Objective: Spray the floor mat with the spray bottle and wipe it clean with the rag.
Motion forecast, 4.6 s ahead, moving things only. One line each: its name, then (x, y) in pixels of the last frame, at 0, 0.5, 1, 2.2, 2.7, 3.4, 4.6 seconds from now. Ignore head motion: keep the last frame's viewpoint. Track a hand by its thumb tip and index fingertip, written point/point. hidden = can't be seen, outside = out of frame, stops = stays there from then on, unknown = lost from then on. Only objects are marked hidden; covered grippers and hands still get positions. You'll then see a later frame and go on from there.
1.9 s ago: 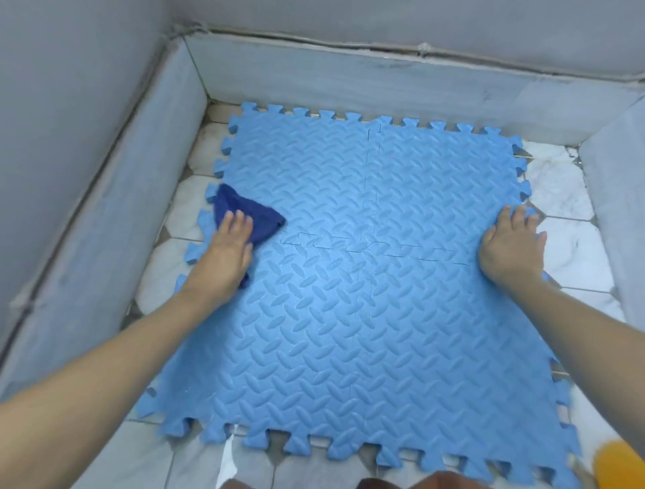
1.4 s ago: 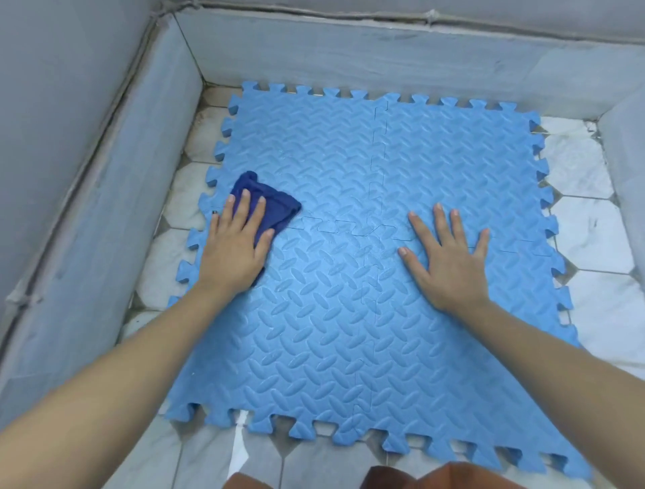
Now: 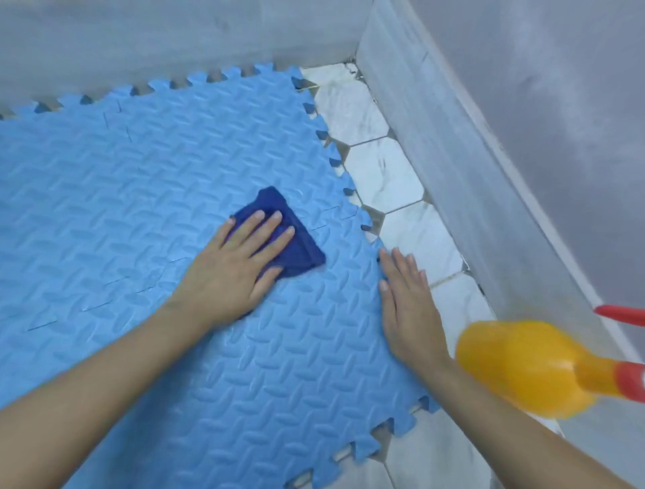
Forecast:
dark blue rag: (272, 240) (312, 238) (314, 205) (332, 375) (210, 263) (163, 315) (188, 251)
left hand: (274, 267)/(282, 231) (316, 272)/(334, 239) (323, 245)/(328, 218) (321, 427)/(341, 382) (208, 304)/(214, 271) (174, 369)/(182, 324) (196, 280)/(190, 245)
right hand: (387, 282)/(383, 249) (387, 277)/(384, 245) (388, 279)/(386, 246) (387, 280)/(385, 248) (313, 312)/(323, 271) (299, 322)/(310, 273) (313, 309)/(326, 263)

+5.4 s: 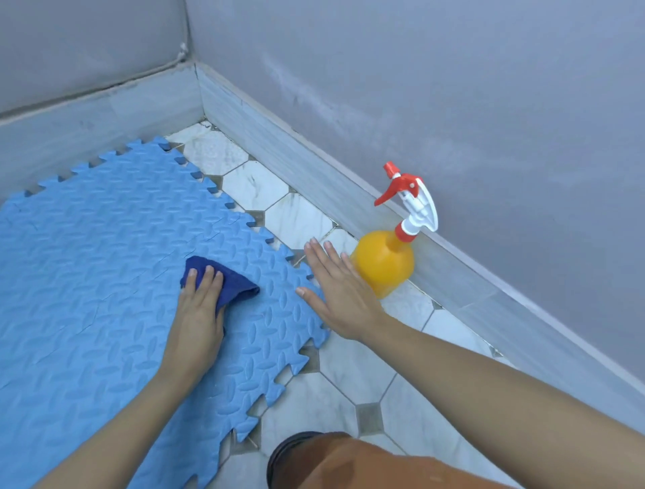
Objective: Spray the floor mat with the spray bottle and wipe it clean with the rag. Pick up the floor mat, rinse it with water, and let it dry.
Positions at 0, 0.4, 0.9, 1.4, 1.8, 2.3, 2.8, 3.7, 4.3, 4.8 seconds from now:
blue foam floor mat: (106, 308) (106, 308) (106, 308) (106, 308) (106, 308) (93, 323) (24, 243) outside (2, 104) (19, 113)
dark blue rag: (217, 285) (342, 310) (370, 361) (370, 361) (370, 361) hidden hidden hidden hidden hidden
left hand: (214, 307)/(216, 275) (338, 328)/(347, 292) (381, 352)/(366, 312) (207, 168)/(177, 117) outside outside outside outside outside outside
right hand: (300, 286)/(309, 244) (416, 325)/(430, 289) (427, 314)/(448, 282) (386, 96)/(427, 50) (194, 197)/(214, 153) (187, 206)/(223, 195) (169, 92)/(199, 112) outside outside outside

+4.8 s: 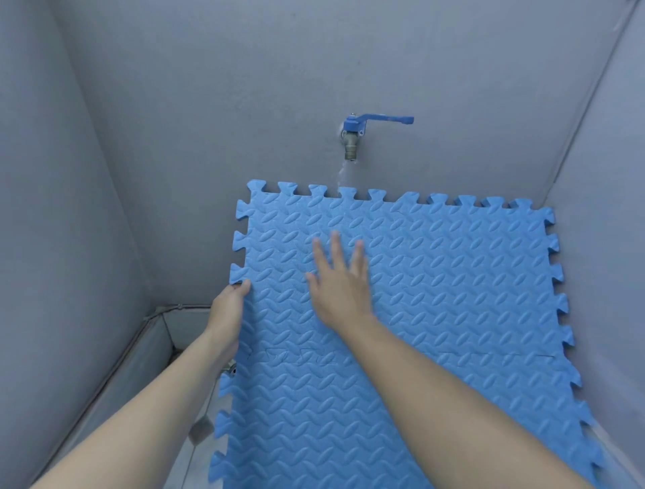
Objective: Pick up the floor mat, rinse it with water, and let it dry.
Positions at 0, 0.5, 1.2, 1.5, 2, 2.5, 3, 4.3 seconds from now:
blue foam floor mat: (403, 355) (395, 357) (335, 380) (327, 388) (331, 382) (337, 384) (331, 384) (324, 410)
left hand: (249, 279)/(254, 282) (260, 284)/(259, 291) (191, 291)/(189, 297) (191, 276)/(179, 293) (216, 286)/(187, 289) (217, 301)/(177, 304) (210, 306)/(168, 308) (208, 319)/(172, 321)
right hand: (312, 269)/(320, 236) (274, 323)/(268, 286) outside (280, 339)/(288, 297) (312, 417)/(305, 376) (481, 396)/(507, 368) (377, 412)/(369, 371) (363, 185)/(394, 134)

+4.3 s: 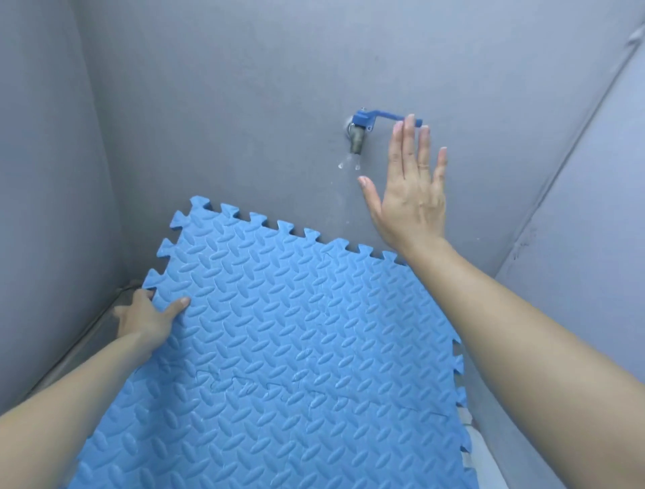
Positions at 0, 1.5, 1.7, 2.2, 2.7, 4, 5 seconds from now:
blue foam floor mat: (297, 395) (318, 351) (322, 336) (310, 339) (297, 364) outside hidden
left hand: (188, 294)/(149, 291) (198, 296)/(160, 257) (185, 288)/(164, 294) (174, 315)/(118, 343) (143, 388)/(91, 410) unknown
right hand: (366, 178)/(402, 132) (470, 346)/(484, 363) (467, 333)/(483, 349) (454, 365)/(455, 387) (481, 429)/(477, 459) outside unknown

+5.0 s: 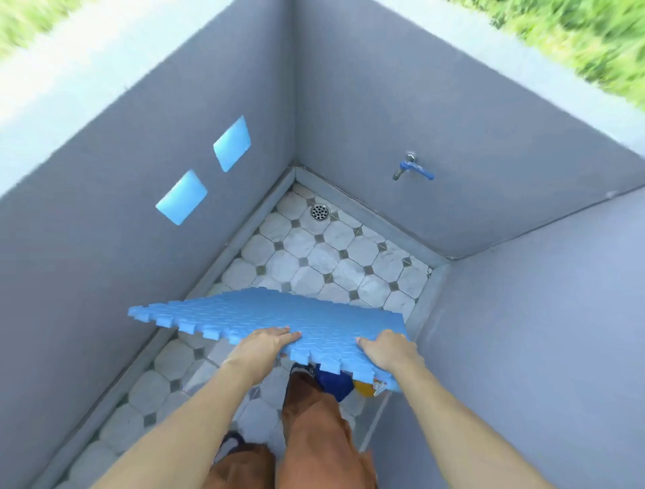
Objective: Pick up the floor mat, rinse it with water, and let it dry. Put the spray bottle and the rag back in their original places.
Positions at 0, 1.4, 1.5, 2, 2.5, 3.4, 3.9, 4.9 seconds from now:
blue foam floor mat: (292, 321) outside outside outside outside outside stops
left hand: (268, 344)/(302, 322) outside outside outside outside outside outside (184, 405)/(172, 371)
right hand: (360, 337)/(376, 348) outside outside outside outside outside outside (261, 376)/(287, 344)

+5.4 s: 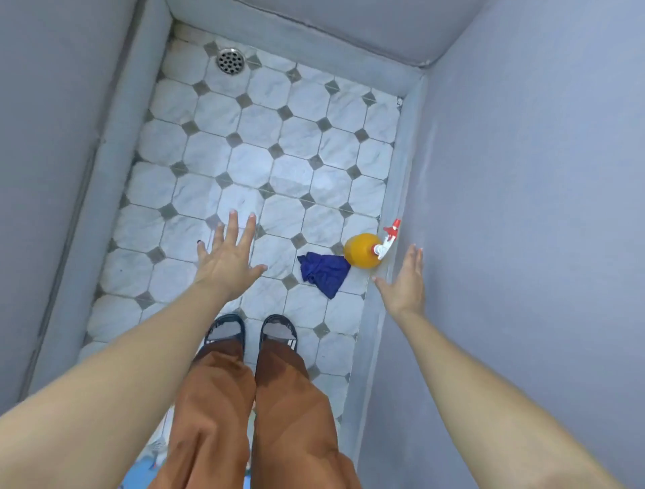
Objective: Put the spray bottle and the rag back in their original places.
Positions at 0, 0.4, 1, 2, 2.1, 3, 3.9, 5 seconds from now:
dark blue rag: (324, 272) (324, 272) (325, 274) hidden hidden hidden outside outside
left hand: (264, 263)/(249, 213) (315, 261)/(311, 237) (326, 273)/(317, 269) unknown
right hand: (377, 275)/(417, 244) (365, 261)/(394, 246) (373, 247)/(378, 243) unknown

